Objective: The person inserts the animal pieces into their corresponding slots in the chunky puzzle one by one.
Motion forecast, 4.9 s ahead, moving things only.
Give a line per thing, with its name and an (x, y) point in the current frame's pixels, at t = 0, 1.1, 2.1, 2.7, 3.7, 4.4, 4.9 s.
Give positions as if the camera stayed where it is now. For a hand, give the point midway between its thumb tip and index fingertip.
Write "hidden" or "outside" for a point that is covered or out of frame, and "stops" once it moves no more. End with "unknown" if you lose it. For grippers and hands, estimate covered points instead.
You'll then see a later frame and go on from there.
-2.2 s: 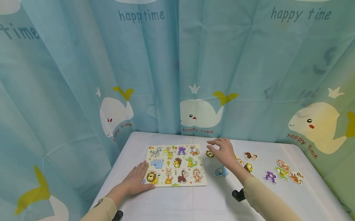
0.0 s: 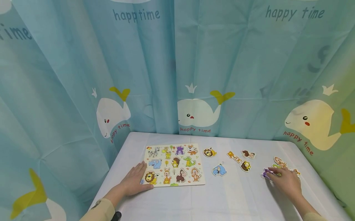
purple hippo puzzle piece: (267, 174) (267, 174) (267, 173) (266, 174) (267, 174) (257, 165) (239, 157)
right hand: (268, 171) (270, 174) (270, 174) (270, 174) (270, 174) (260, 166) (242, 158)

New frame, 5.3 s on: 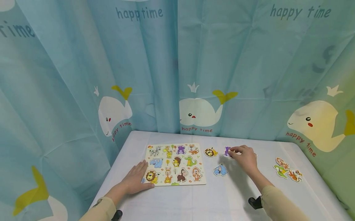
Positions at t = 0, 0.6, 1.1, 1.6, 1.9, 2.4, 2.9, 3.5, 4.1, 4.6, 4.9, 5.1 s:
purple hippo puzzle piece: (228, 151) (212, 148) (203, 149) (192, 149) (188, 148) (183, 149) (181, 149) stops
right hand: (230, 152) (214, 148) (204, 148) (193, 149) (190, 149) (184, 149) (181, 149) stops

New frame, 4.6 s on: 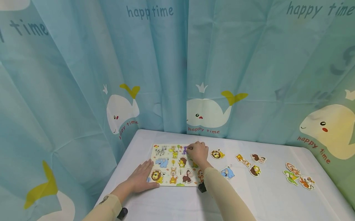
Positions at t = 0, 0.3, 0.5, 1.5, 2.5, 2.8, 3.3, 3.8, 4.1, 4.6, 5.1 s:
right hand: (187, 150) (187, 150) (187, 150) (190, 146) (219, 140) (239, 146) (279, 159) (304, 170) (311, 175) (312, 182) (311, 185)

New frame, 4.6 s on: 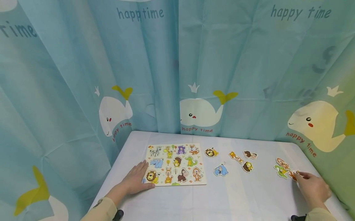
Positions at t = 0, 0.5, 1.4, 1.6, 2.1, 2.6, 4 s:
orange fox puzzle piece: (295, 176) (295, 175) (295, 175) (295, 175) (295, 175) (295, 175) (262, 156)
right hand: (300, 175) (299, 178) (300, 179) (300, 179) (300, 179) (301, 179) (266, 157)

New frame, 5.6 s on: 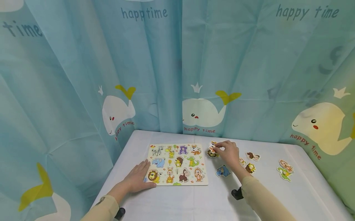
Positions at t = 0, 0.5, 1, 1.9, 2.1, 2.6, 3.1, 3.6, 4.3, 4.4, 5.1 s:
orange fox puzzle piece: (214, 147) (204, 148) (199, 149) (195, 149) stops
right hand: (215, 148) (206, 149) (201, 150) (197, 151) stops

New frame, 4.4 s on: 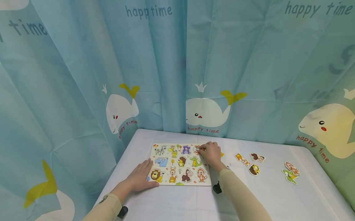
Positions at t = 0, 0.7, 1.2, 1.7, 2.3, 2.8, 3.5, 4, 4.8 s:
right hand: (199, 151) (198, 151) (199, 151) (202, 147) (213, 146) (222, 150) (226, 161) (225, 171) (226, 173)

